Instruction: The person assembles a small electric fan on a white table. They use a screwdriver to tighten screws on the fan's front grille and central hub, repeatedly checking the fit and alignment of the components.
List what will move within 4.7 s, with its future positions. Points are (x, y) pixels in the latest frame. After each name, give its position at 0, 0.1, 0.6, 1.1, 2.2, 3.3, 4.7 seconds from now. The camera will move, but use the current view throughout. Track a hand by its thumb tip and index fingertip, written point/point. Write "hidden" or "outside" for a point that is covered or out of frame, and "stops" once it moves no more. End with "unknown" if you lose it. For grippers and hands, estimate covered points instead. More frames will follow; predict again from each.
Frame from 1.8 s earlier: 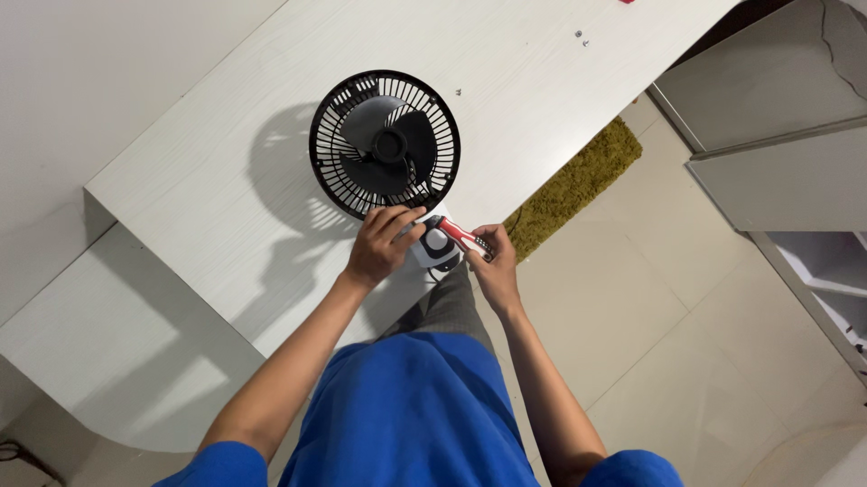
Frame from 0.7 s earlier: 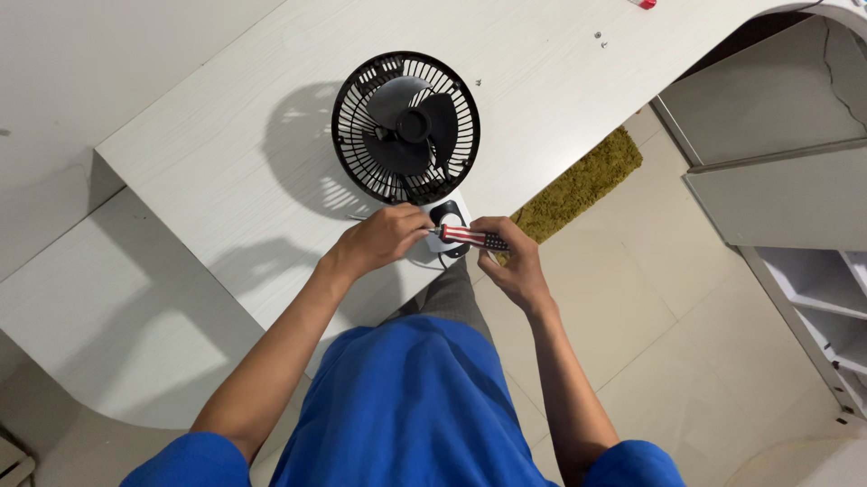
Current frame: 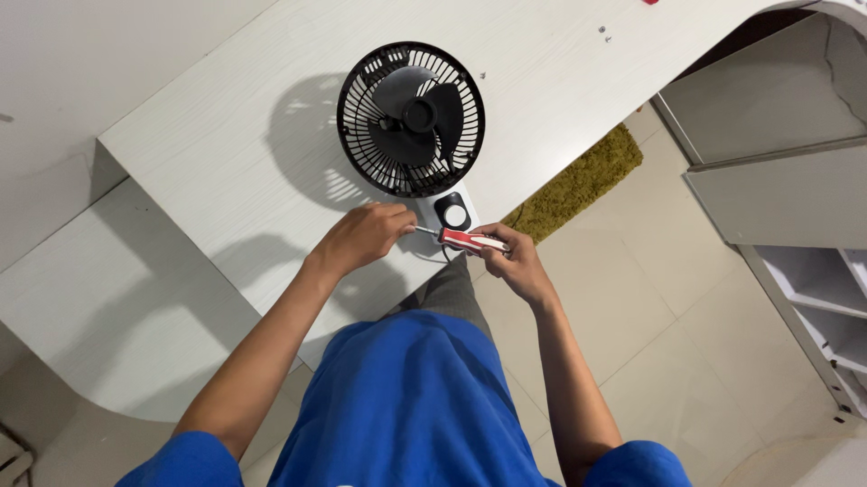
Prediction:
screwdriver with red and white flag-pattern handle: (444, 235) (443, 237) (449, 230) (473, 214) (444, 188) (439, 181) (431, 182)
left hand: (408, 227)/(403, 227) (406, 230)/(406, 232) (417, 221)/(418, 222) (393, 197)/(387, 179) (423, 151)/(435, 128) (429, 150)/(442, 127) (428, 162)/(442, 133)
right hand: (482, 249)/(472, 237) (480, 252)/(468, 238) (482, 238)/(471, 232) (511, 231)/(505, 217) (451, 202)/(455, 185) (450, 199)/(452, 180) (426, 194)/(450, 180)

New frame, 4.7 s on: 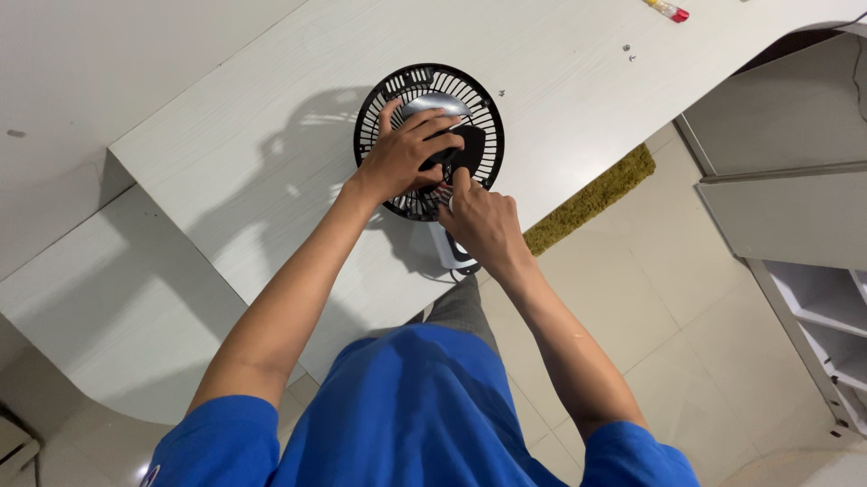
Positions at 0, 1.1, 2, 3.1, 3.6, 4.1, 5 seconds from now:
screwdriver with red and white flag-pattern handle: (446, 195) (447, 189) (453, 191) (453, 201) (457, 194) (512, 234) (465, 221)
left hand: (442, 173)/(458, 145) (438, 175)/(456, 145) (447, 174)/(464, 146) (449, 170)/(465, 146) (447, 170)/(463, 148) (427, 174)/(437, 146) (378, 209)/(384, 186)
right hand: (440, 206)/(465, 193) (449, 204)/(460, 172) (465, 199)/(467, 180) (450, 212)/(472, 207) (458, 208)/(477, 198) (551, 252)/(547, 254) (434, 248)/(470, 233)

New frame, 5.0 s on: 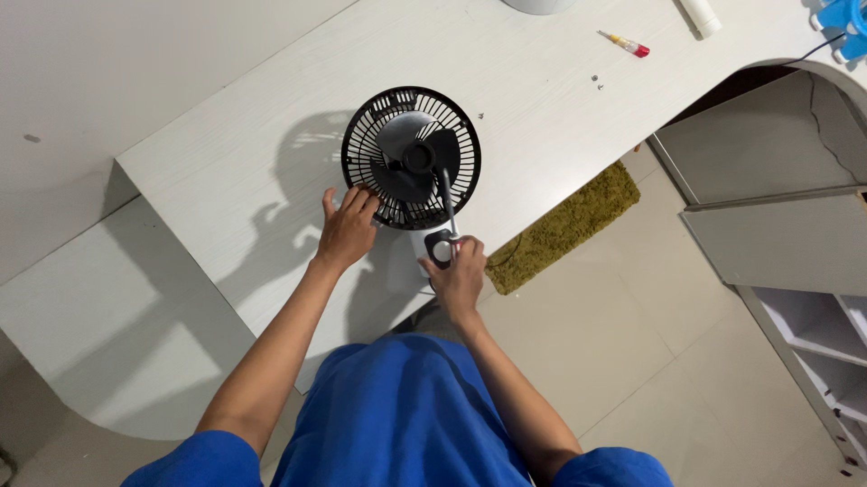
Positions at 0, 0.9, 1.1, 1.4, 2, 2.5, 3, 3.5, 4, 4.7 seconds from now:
small black fan with white base: (416, 170) (396, 169) (392, 176) (392, 184) (389, 187) (390, 178) (391, 182) (387, 189) (390, 187) (393, 179)
screwdriver with red and white flag-pattern handle: (454, 235) (472, 191) (471, 178) (468, 166) (463, 160) (449, 178) (450, 167) (440, 160) (491, 168) (533, 147)
left hand: (370, 223)/(377, 201) (405, 238)/(404, 230) (420, 241)/(418, 232) (440, 236)/(436, 227) (442, 239)/(432, 230) (388, 191)/(368, 155) (399, 204)/(376, 176) (403, 200)/(368, 190) (453, 182)/(437, 161) (484, 136)/(483, 133)
right hand: (424, 261)/(458, 246) (466, 220)/(477, 186) (474, 207)/(477, 172) (478, 183)/(476, 159) (469, 177)/(472, 157) (438, 204)/(445, 185) (451, 188)/(453, 183) (448, 182)/(443, 168) (485, 184)/(498, 184) (539, 166)/(543, 153)

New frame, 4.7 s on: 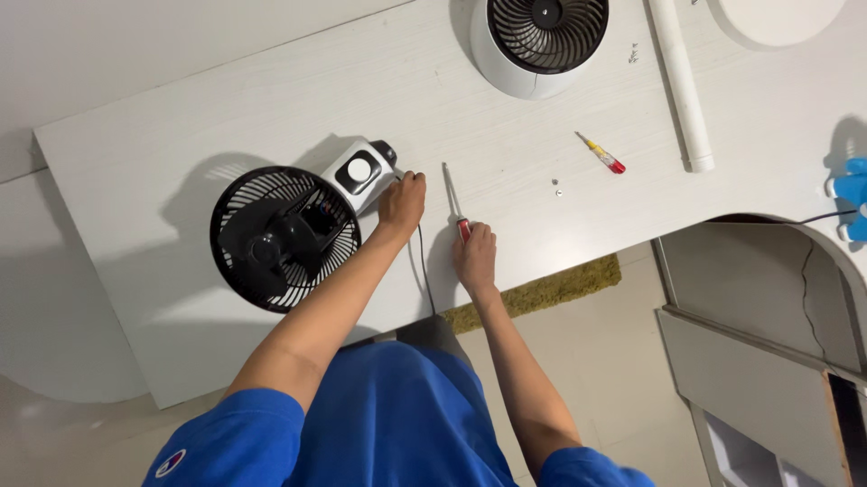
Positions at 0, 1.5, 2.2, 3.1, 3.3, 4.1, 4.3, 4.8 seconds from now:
small black fan with white base: (298, 230) (298, 230) (298, 230) (298, 230) (298, 230) (298, 230) (298, 230) (230, 252)
screwdriver with red and white flag-pattern handle: (461, 219) (462, 238) (405, 314) (334, 361) (311, 359) (287, 326) stops
left hand: (415, 191)/(416, 188) (412, 217)/(418, 227) (343, 236)/(352, 249) (314, 277)/(320, 283) (303, 270)/(308, 279) (297, 257)/(293, 261) (295, 264)/(294, 268) (230, 275)/(217, 246)
right hand: (461, 240)/(468, 228) (457, 256)/(464, 249) (406, 334)/(413, 312) (333, 383)/(346, 379) (308, 380)/(321, 364) (288, 350)/(303, 343) (289, 347)/(304, 342) (292, 342)/(305, 337)

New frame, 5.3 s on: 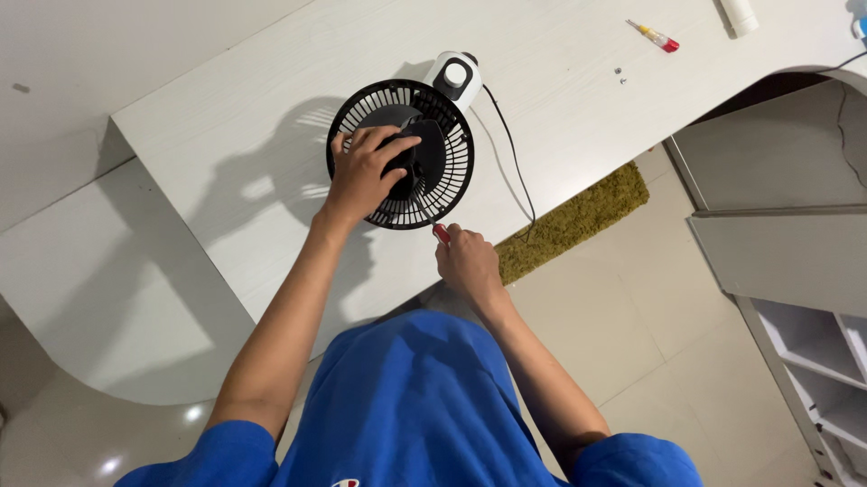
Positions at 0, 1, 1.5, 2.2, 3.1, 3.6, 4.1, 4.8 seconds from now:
small black fan with white base: (406, 145) (422, 142) stops
screwdriver with red and white flag-pattern handle: (436, 227) (436, 222) (437, 223) (435, 218) (431, 203) (434, 193) stops
left hand: (403, 174)/(415, 142) (416, 180)/(432, 143) (419, 177)/(433, 137) (420, 183)/(434, 143) (417, 175)/(432, 134) (417, 175)/(434, 136) (414, 177)/(434, 139) (415, 181)/(438, 143)
right hand: (442, 244)/(452, 240) (442, 240)/(447, 237) (444, 242)/(448, 239) (440, 230)/(446, 228) (425, 223)/(432, 201) (430, 215)/(437, 187) (434, 210)/(447, 174) (445, 207)/(440, 185)

